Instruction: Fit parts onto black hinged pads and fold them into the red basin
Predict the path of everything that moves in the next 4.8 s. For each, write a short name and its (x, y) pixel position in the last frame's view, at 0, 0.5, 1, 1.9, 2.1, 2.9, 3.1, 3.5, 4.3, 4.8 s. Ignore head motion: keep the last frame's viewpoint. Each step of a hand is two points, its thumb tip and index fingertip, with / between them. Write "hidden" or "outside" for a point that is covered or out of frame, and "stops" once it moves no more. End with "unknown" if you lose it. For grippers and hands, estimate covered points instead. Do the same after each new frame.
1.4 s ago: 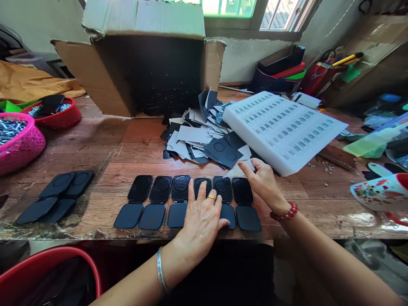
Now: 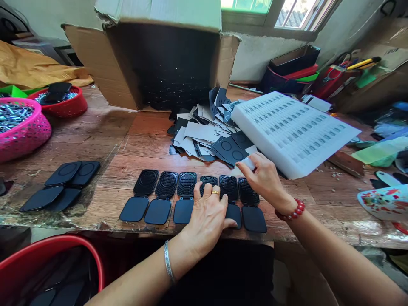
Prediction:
small white glue bottle: (244, 167) (251, 173) (231, 166) (212, 168) (218, 165) (211, 163) (206, 161) (205, 163) (196, 159) (201, 160)
left hand: (235, 223)/(226, 198) (222, 218)/(219, 196) (213, 220)/(210, 199) (214, 219)/(209, 198) (215, 220)/(209, 198) (192, 219)/(188, 198) (193, 219)/(189, 198) (192, 219)/(188, 198) (193, 219)/(188, 198) (175, 209)/(174, 191)
right hand: (238, 162)/(250, 171) (251, 162)/(256, 176) (223, 160)/(237, 171) (206, 165)/(216, 173) (213, 162)/(223, 170) (207, 155)/(218, 167) (200, 155)/(213, 165) (199, 160)/(210, 167) (189, 158)/(200, 164) (195, 153)/(205, 164)

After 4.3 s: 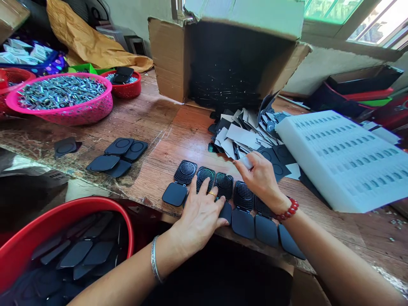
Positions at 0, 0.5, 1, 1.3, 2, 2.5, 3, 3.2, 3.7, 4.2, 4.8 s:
small white glue bottle: (244, 163) (248, 166) (225, 158) (220, 161) (206, 154) (215, 156) (196, 148) (190, 149) (168, 158) (191, 149) (303, 181)
left hand: (229, 221)/(224, 198) (214, 206)/(214, 188) (205, 207)/(204, 191) (205, 208)/(205, 191) (206, 209)/(204, 190) (194, 196)/(195, 178) (186, 196)/(183, 181) (186, 197)/(183, 181) (185, 196)/(183, 181) (186, 196)/(184, 182) (182, 189)/(182, 178)
right hand: (236, 160)/(249, 169) (244, 156)/(250, 170) (225, 154)/(237, 166) (222, 160)/(235, 169) (209, 153)/(220, 160) (225, 149)/(231, 161) (203, 146)/(212, 155) (201, 149)/(211, 156) (183, 152)/(194, 159) (199, 149)/(211, 156) (272, 192)/(267, 183)

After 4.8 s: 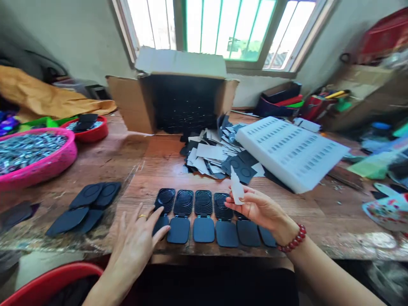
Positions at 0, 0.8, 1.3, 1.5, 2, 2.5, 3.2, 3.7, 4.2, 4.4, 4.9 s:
small white glue bottle: (237, 187) (336, 208) stops
silver magnet ring: hidden hidden hidden (287, 150) (270, 197) (266, 200) (263, 201) stops
left hand: (164, 220)/(163, 208) (221, 229)/(223, 216) (223, 233)/(228, 220) (235, 235)/(237, 219) (277, 246)/(267, 221) (276, 249)/(268, 222) (275, 248)/(267, 222) (276, 249)/(266, 221) (251, 237)/(245, 215) stops
right hand: (238, 197)/(235, 190) (332, 195)/(339, 194) (272, 147)/(272, 150) (281, 150)/(279, 152) (274, 186)/(273, 193) (268, 192)/(268, 198) (266, 195)/(264, 199) (268, 192)/(269, 195) (269, 142)/(271, 145) (271, 141)/(272, 144) (250, 190)/(248, 190)

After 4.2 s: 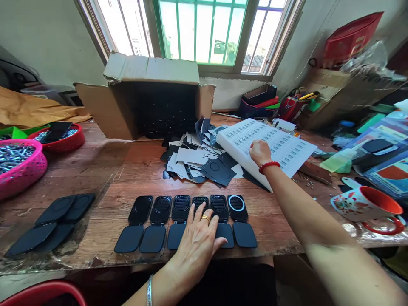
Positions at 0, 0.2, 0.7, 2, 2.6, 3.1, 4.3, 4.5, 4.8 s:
silver magnet ring: hidden hidden hidden hidden (272, 161) (199, 204) stops
left hand: (223, 239)/(219, 218) (222, 239)/(218, 219) (224, 240)/(218, 220) (203, 232)/(202, 215) (202, 238)/(200, 219) (203, 238)/(200, 218) (185, 232)/(190, 217) (178, 230)/(183, 217) (180, 234)/(183, 221)
right hand: (245, 144)/(247, 146) (246, 143)/(248, 146) (223, 192)/(222, 193) (279, 164)/(276, 167) (272, 159)/(271, 161) (201, 198)/(202, 200) (269, 151)/(266, 154) (266, 152)/(265, 155) (241, 155)/(239, 157)

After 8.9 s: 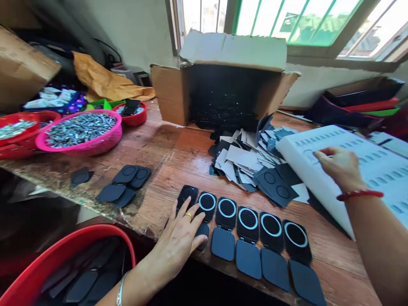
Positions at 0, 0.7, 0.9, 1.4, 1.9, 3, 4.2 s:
silver magnet ring: (310, 157) (190, 193) stops
sticker sheet with white backing: hidden hidden hidden hidden hidden (233, 209) (205, 234)
black cover sticker: hidden hidden hidden hidden hidden (227, 199) (204, 216)
left hand: (201, 233)/(205, 215) (184, 227)/(187, 210) (185, 227)/(187, 211) (184, 219)/(187, 204) (184, 215)/(183, 204) (247, 225)/(238, 224) (219, 234)/(222, 220)
right hand: (309, 146)/(314, 159) (192, 186)/(191, 190) (192, 186)/(191, 193) (201, 193)/(198, 198) (224, 184)/(222, 187) (245, 241)/(233, 232) (220, 228)/(218, 227)

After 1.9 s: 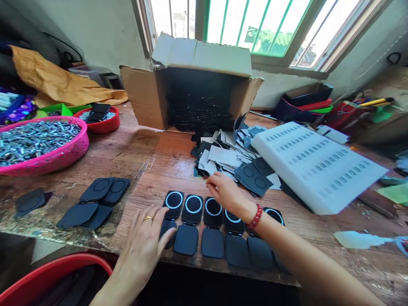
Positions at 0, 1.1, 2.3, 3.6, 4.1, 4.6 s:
sticker sheet with white backing: hidden (219, 208) (194, 239) (219, 224) (216, 269) (246, 301)
black cover sticker: hidden (213, 199) (192, 220) (186, 269) outside outside
black cover sticker: hidden hidden hidden (221, 209) (220, 238) outside
left hand: (172, 223)/(170, 212) (233, 221)/(226, 222) (208, 235)/(210, 221) (226, 229)/(217, 221) (219, 268)/(206, 258) (243, 303)/(232, 294)
right hand: (209, 185)/(208, 188) (233, 237)/(222, 231) (208, 229)/(207, 229) (225, 243)/(216, 232) (218, 224)/(217, 230) (267, 273)/(268, 284)

